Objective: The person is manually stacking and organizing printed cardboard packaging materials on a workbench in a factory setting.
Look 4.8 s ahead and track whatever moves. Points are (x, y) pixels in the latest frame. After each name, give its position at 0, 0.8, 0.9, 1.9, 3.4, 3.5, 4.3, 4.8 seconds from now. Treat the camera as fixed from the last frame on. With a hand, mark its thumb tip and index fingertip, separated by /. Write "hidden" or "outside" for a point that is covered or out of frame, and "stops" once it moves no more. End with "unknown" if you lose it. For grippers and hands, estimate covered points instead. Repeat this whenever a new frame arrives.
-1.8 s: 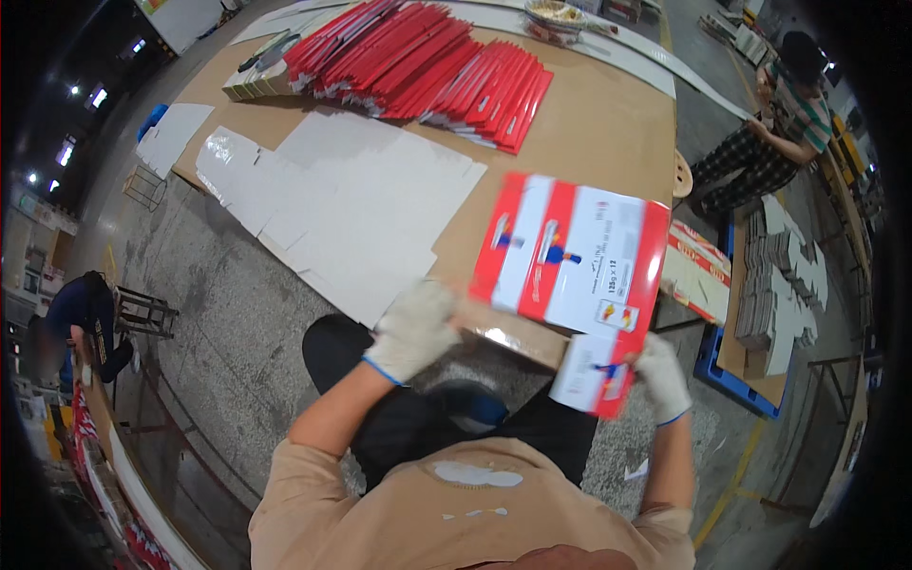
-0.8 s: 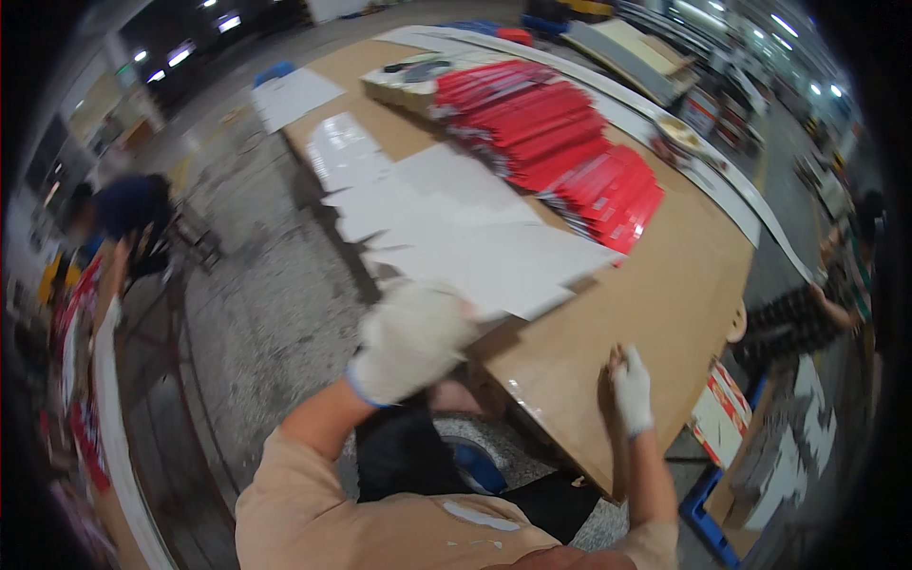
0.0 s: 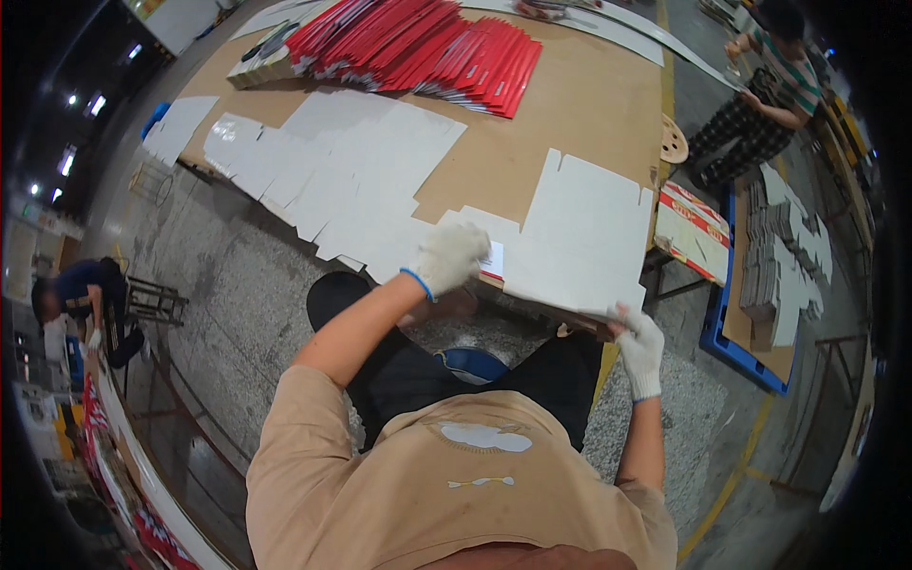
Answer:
red and white printed carton: (534, 249) (566, 230) (562, 226) (565, 234) (578, 248) (579, 247) (573, 231) (521, 90)
left hand: (480, 266)/(475, 259) (548, 312)/(551, 298) (548, 322)/(549, 305) (443, 266)/(442, 253) (500, 273)/(502, 242) (502, 271)/(505, 241) (381, 274)/(362, 236) (360, 289)/(347, 250)
right hand: (610, 327)/(619, 303) (590, 281)/(599, 254) (571, 284)/(570, 253) (587, 303)/(586, 269) (558, 315)/(576, 283) (560, 315)/(577, 283) (657, 246)/(650, 238) (525, 90)/(521, 92)

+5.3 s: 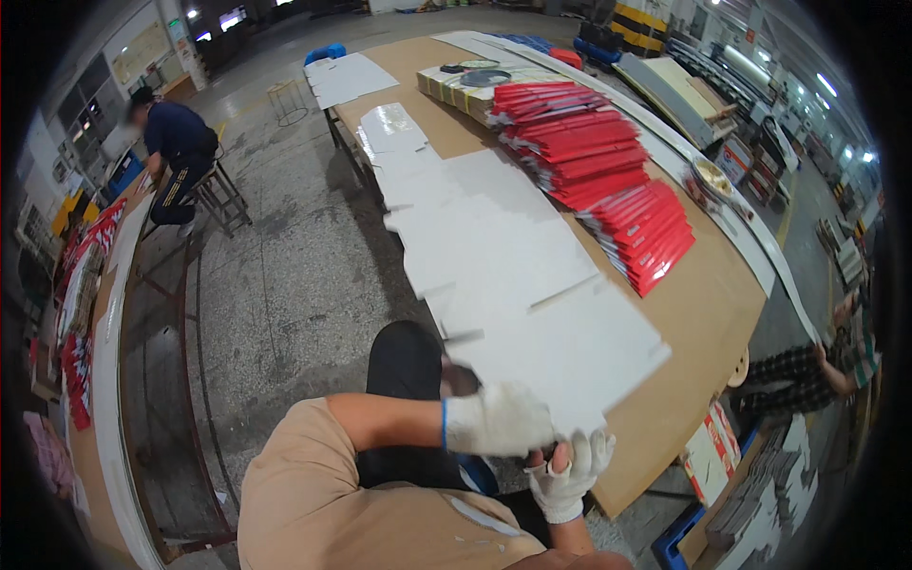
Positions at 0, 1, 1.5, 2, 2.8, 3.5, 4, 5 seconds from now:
red and white printed carton: (527, 328) (617, 416) (622, 444) (631, 412) (627, 419) (627, 425) (627, 425) (643, 394)
left hand: (525, 443)/(526, 426) (575, 433)/(582, 430) (582, 469)/(603, 460) (581, 405)/(594, 393) (478, 353)/(498, 338) (551, 367)/(544, 357) (546, 422)/(567, 390) (493, 335)/(501, 313)
right hand: (545, 450)/(562, 438) (612, 477)/(643, 454) (634, 460)/(668, 450) (611, 469)/(628, 441) (604, 475)/(621, 453) (598, 478)/(618, 453) (573, 473)/(604, 453) (651, 477)/(658, 458)

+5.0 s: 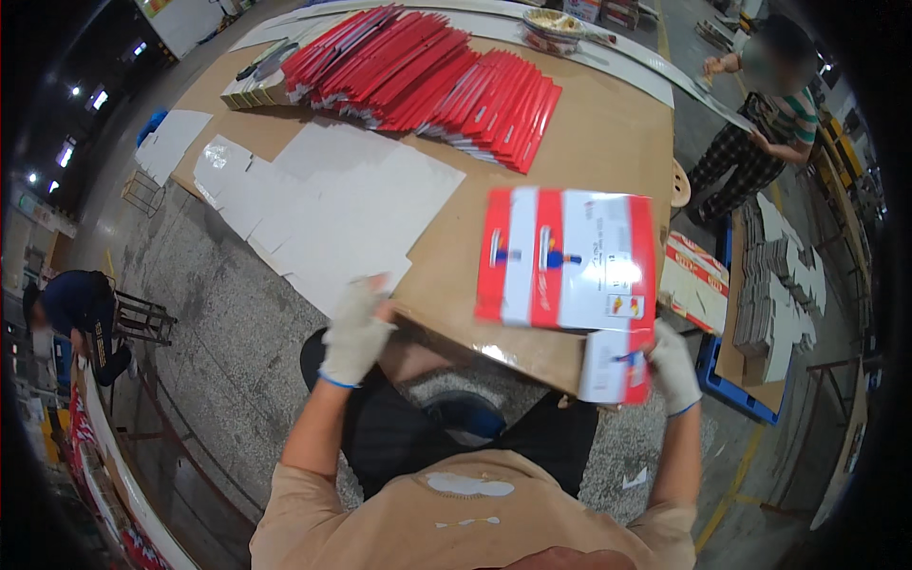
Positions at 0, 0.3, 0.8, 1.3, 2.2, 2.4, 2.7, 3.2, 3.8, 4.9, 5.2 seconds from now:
red and white printed carton: (577, 271) (608, 164) (537, 119) hidden hidden hidden hidden hidden hidden hidden hidden
red and white printed carton: hidden hidden (346, 227) (350, 229) (392, 276) (410, 281) (507, 308) (560, 308) (633, 322) (561, 298) (562, 298)
stack of flat white carton blanks: (331, 207) (331, 207) (332, 228) (334, 231) (382, 259) stops
left hand: (389, 304)/(382, 280) (284, 301)/(268, 289) (255, 238)/(260, 239) (278, 249)/(278, 246) (287, 346)/(274, 333) (326, 340)/(303, 297) (438, 339)/(430, 324) (529, 350)/(525, 338) (560, 362)/(571, 348) (448, 334)/(441, 318) (392, 296)/(385, 279)
right hand: (638, 342)/(635, 320) (654, 200)/(647, 187) (547, 166)/(543, 164) (445, 204)/(449, 173) (463, 405)/(440, 384) (535, 386)/(511, 367) (632, 404)/(632, 393) (617, 364)/(641, 335) (635, 339)/(674, 329) (586, 364)/(588, 335) (589, 363)/(590, 334)

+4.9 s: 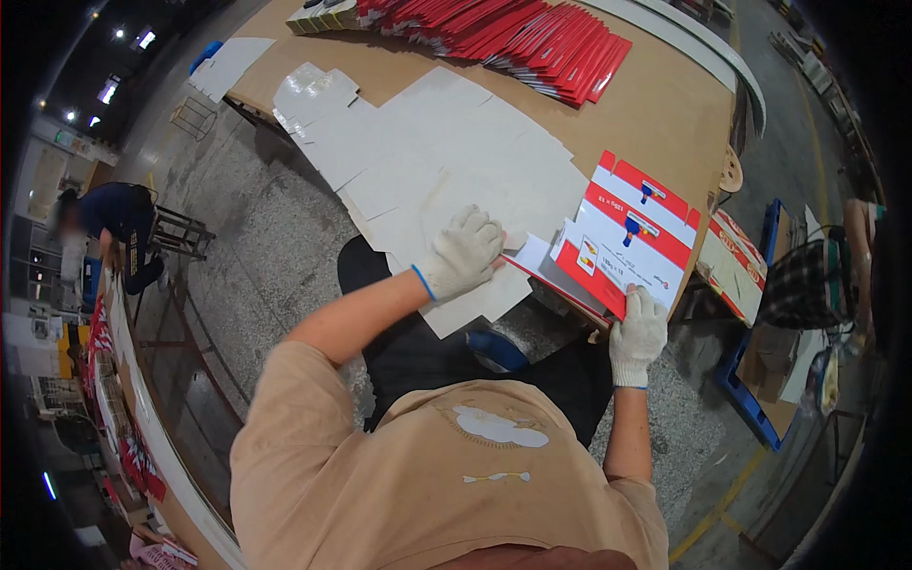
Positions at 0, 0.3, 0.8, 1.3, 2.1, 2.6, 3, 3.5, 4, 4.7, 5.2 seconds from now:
red and white printed carton: (610, 245) (611, 244) (616, 243) (618, 246) (643, 271) (663, 170) (621, 88) hidden hidden hidden hidden
red and white printed carton: hidden hidden hidden hidden hidden (453, 175) (453, 175) (453, 175) (497, 189) (593, 233) (607, 236)
left hand: (496, 254)/(492, 236) (447, 206)/(443, 189) (461, 188)/(459, 194) (535, 264)/(541, 231) (577, 279)/(575, 255) (519, 277)/(528, 241) (509, 314)/(519, 265) (476, 315)/(484, 271) (516, 328)/(527, 306) (538, 257)/(539, 242) (538, 247)/(544, 234)
right hand: (624, 315)/(631, 285) (627, 315)/(633, 285) (630, 317)/(640, 286) (596, 319)/(617, 288) (586, 325)/(587, 303) (723, 220)/(721, 200) (624, 106)/(623, 106) (611, 243)/(620, 228) (540, 306)/(547, 274) (631, 351)/(643, 329) (643, 329)/(683, 326)

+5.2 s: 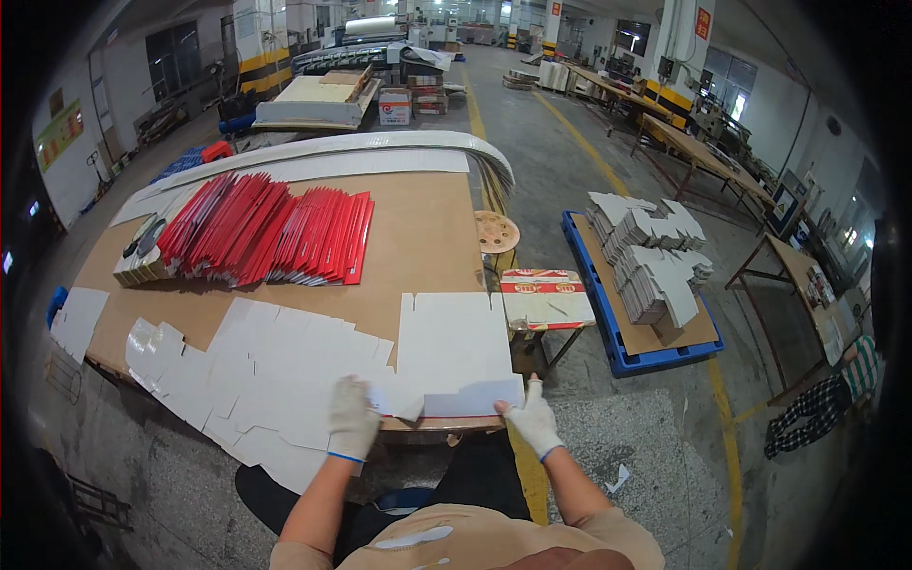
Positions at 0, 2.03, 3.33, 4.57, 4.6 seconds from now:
red and white printed carton: (428, 363) (433, 364) (450, 381) (359, 249) (359, 249)
left hand: (374, 408)/(372, 397) (297, 416)/(305, 421) (377, 407)/(376, 391) (345, 494)/(332, 468) (343, 495)/(330, 469)
right hand: (503, 405)/(536, 376) (474, 412)/(459, 386) (430, 470)/(425, 464) (389, 269)/(388, 268) (394, 276)/(393, 275)

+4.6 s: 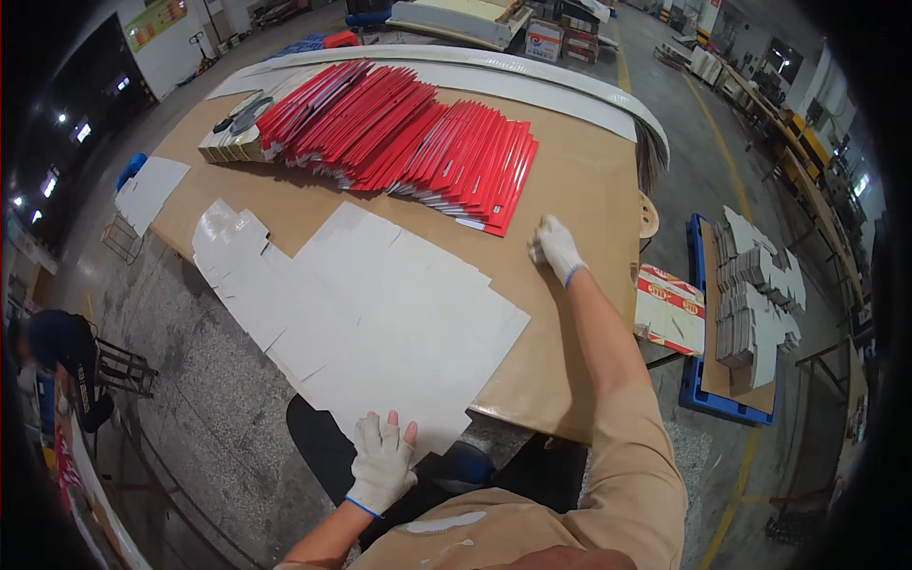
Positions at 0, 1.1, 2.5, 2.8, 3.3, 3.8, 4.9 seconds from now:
red and white printed carton: (373, 321) (525, 355) (528, 346) (524, 351) (548, 354) (545, 351) (551, 356)
left hand: (407, 452)/(406, 424) (487, 385)/(475, 372) (439, 366)/(428, 327) (429, 370)/(401, 332) (425, 394)/(424, 374) (389, 357)/(380, 362) (485, 372)/(489, 348)
right hand: (536, 228)/(537, 227) (596, 424)/(605, 403) (554, 401)/(552, 374) (552, 403)/(552, 377) (569, 405)/(570, 380) (569, 403)/(571, 378) (513, 453)/(514, 442)

